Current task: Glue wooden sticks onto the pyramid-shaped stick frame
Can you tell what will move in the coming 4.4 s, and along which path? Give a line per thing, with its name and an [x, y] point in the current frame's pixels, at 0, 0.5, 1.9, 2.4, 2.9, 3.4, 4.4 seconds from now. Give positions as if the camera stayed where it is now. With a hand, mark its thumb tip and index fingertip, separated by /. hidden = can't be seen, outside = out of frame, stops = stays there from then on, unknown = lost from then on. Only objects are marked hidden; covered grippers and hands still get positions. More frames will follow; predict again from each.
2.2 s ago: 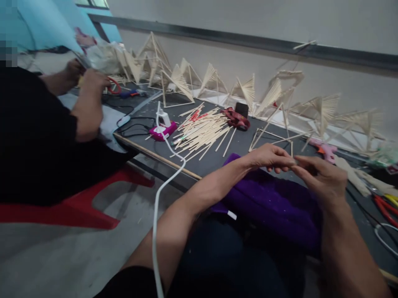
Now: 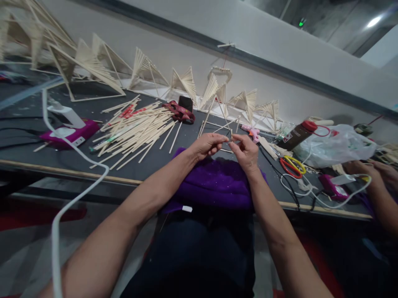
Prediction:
left hand: [227, 139]/[227, 142] [230, 136]/[227, 144] [234, 142]/[234, 149] [232, 144]/[229, 146] [232, 140]/[228, 147] [235, 144]/[234, 144] [242, 175]/[230, 178]
right hand: [231, 144]/[232, 138] [229, 141]/[226, 136] [234, 142]/[230, 141] [232, 145]/[232, 141] [229, 142]/[228, 140] [285, 136]/[281, 145] [326, 120]/[317, 122]

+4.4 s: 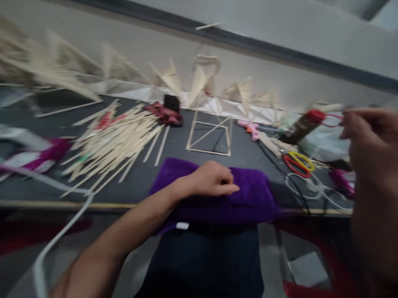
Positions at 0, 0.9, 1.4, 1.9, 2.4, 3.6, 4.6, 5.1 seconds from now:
thin wooden stick: [162, 146] [162, 146] [162, 146] [162, 146] [162, 146] [162, 146] [146, 153] [137, 162]
left hand: [237, 190]/[223, 194] [160, 227]/[165, 226] [145, 214]/[150, 209] [114, 189]/[100, 174] [103, 187]/[97, 180] [144, 159]/[146, 151] [133, 166]/[137, 162] [135, 162]/[137, 159]
right hand: [339, 113]/[326, 116] [217, 179]/[223, 178] [157, 200]/[154, 191] [160, 194]/[156, 188] [160, 194]/[155, 187] [158, 198]/[153, 189] stops

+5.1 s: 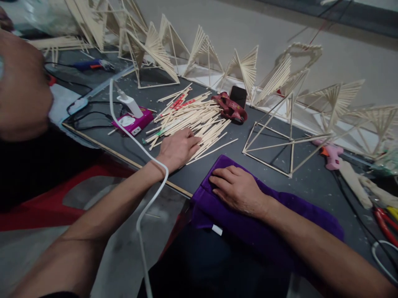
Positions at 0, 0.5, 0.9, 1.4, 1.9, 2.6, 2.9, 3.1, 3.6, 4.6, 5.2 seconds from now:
thin wooden stick: [212, 151] [212, 151] [212, 151] [218, 145] [362, 117] [370, 103] [372, 100] [366, 100] [312, 108] [281, 127] [281, 126]
left hand: [199, 146]/[200, 142] [201, 148]/[201, 145] [192, 145]/[188, 147] [196, 157]/[194, 159] [257, 169]/[254, 162] [265, 139]/[258, 140] [242, 154]/[236, 154] [239, 151]/[235, 155] [233, 135]/[230, 138] [245, 147]/[247, 146] [246, 148]/[247, 146]
right hand: [214, 191]/[210, 180] [214, 191]/[210, 180] [214, 191]/[210, 180] [215, 190]/[211, 182] outside unknown

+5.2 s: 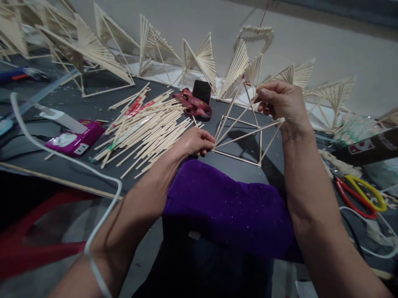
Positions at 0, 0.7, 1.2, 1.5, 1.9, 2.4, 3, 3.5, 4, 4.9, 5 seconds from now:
thin wooden stick: [236, 121] [231, 116] [228, 113] [228, 113] [228, 114] [229, 114] [228, 116] [227, 116] [232, 120] [237, 119] [236, 119]
left hand: [213, 147]/[214, 145] [213, 147]/[212, 146] [213, 148]/[212, 146] [213, 147]/[212, 146] [213, 147]/[212, 146] [214, 148]/[213, 147] [213, 148]/[214, 147] [214, 148]/[215, 148] [218, 149]/[219, 151] stops
right hand: [257, 92]/[258, 92] [250, 89]/[252, 85] [246, 83]/[247, 82] [245, 83]/[245, 82] [245, 83]/[244, 83] [244, 83]/[246, 84] [244, 83]/[247, 84] [244, 83]/[245, 84] [249, 85]/[251, 86] [254, 78]/[259, 85] [254, 79]/[260, 85]

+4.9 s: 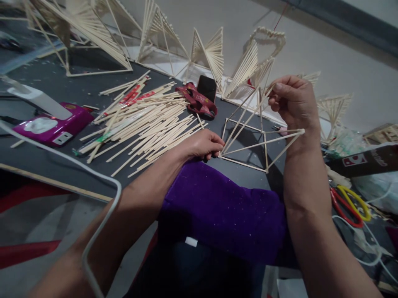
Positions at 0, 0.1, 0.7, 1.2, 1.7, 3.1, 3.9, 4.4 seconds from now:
right hand: [271, 81]/[273, 89] [271, 82]/[274, 89] [269, 86]/[271, 92] [269, 86]/[270, 92] [268, 89]/[269, 90] [263, 85]/[263, 87] stops

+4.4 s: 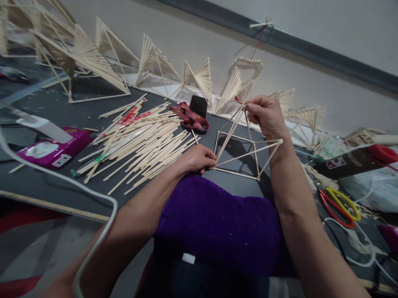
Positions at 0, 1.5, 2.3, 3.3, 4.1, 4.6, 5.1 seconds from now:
left hand: [216, 166]/[215, 167] [207, 153]/[203, 155] [218, 161]/[222, 153] [220, 163]/[225, 158] [217, 164]/[224, 158] [220, 167]/[224, 162] [221, 167]/[224, 162]

